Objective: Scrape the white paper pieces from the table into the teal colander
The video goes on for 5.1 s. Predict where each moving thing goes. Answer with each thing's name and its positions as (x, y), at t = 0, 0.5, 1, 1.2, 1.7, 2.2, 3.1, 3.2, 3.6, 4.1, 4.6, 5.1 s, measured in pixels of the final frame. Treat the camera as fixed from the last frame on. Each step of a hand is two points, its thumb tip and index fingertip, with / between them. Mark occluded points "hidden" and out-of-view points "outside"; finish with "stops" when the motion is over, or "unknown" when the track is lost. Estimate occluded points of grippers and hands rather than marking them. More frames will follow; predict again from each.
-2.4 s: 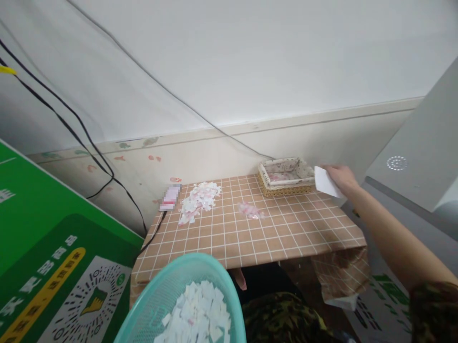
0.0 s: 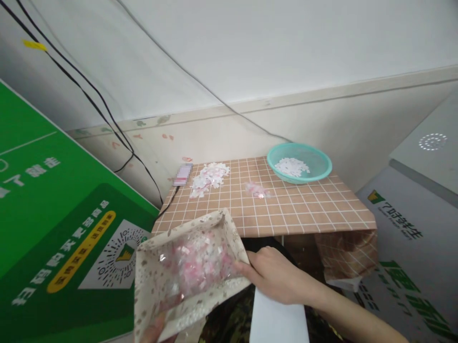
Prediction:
fabric-lined wicker basket: (192, 272) (215, 293) (239, 257) (242, 256) (244, 257) (244, 256) (243, 257) (244, 256) (244, 256) (243, 257) (240, 257) (234, 258)
white plastic scraper: (279, 319) (298, 209) (259, 196) (258, 186) (245, 192) (243, 181) (258, 213) (255, 209) (267, 185) (270, 203) (257, 212) (251, 203)
right hand: (243, 267)/(250, 276) (305, 212)/(304, 209) (270, 201)/(268, 196) (265, 188)/(264, 185) (248, 187)/(247, 183) (248, 179)/(247, 175) (263, 208)/(259, 202) (259, 205)/(255, 198) (273, 189)/(270, 181) (276, 199)/(273, 191) (261, 206)/(258, 201) (256, 194)/(253, 189)

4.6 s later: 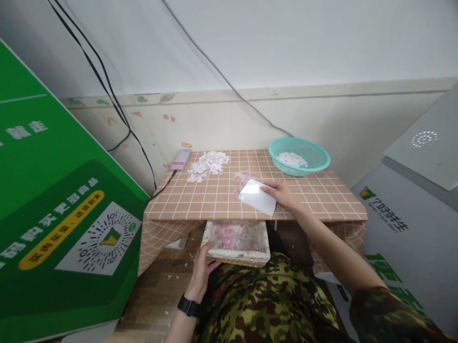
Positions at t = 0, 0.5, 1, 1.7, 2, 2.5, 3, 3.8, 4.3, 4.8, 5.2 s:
fabric-lined wicker basket: (235, 241) (229, 242) (226, 242) (226, 242) (226, 242) (224, 243) (224, 243) (226, 243) (237, 248) stops
white plastic scraper: (257, 196) (251, 187) (236, 199) (255, 182) (252, 186) (248, 176) (240, 182) (248, 177) (243, 169) (247, 171) (250, 169)
left hand: (208, 243)/(212, 240) (201, 242)/(204, 240) (198, 240)/(201, 239) (198, 242)/(200, 239) (198, 241)/(201, 238) (197, 241)/(198, 240) (195, 241)/(198, 239) (198, 243)/(199, 241) (209, 249)/(211, 247) stops
right hand: (262, 189)/(258, 186) (257, 178)/(254, 174) (240, 190)/(236, 188) (260, 175)/(258, 173) (255, 179)/(253, 177) (252, 169)/(250, 166) (243, 175)/(240, 173) (259, 177)/(256, 171) (247, 166)/(243, 161) (252, 166)/(249, 161) (260, 172)/(256, 165)

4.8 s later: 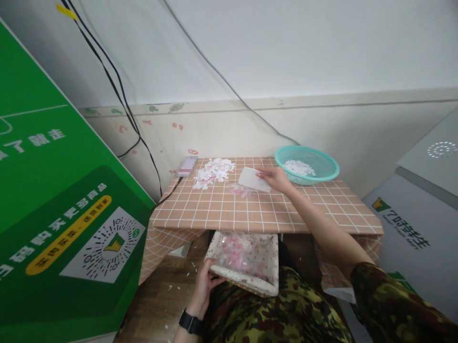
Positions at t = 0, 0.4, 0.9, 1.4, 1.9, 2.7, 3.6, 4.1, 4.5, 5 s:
fabric-lined wicker basket: (243, 260) (243, 260) (242, 261) (242, 259) (242, 260) (234, 257) (230, 257) stops
white plastic scraper: (254, 179) (256, 177) (257, 183) (242, 183) (269, 197) (245, 217) (254, 199) (237, 217) (266, 183) (251, 202)
left hand: (214, 259)/(216, 259) (213, 258)/(215, 257) (215, 258)/(215, 257) (213, 257)/(216, 257) (213, 259)/(216, 258) (204, 253)/(208, 252) (200, 253)/(202, 253) stops
right hand: (259, 174)/(256, 169) (267, 181)/(263, 174) (268, 186)/(263, 179) (255, 184)/(248, 178) (277, 187)/(274, 184) (250, 208)/(244, 203) (260, 189)/(258, 187) (241, 204)/(235, 201) (272, 176)/(271, 173) (257, 190)/(254, 187)

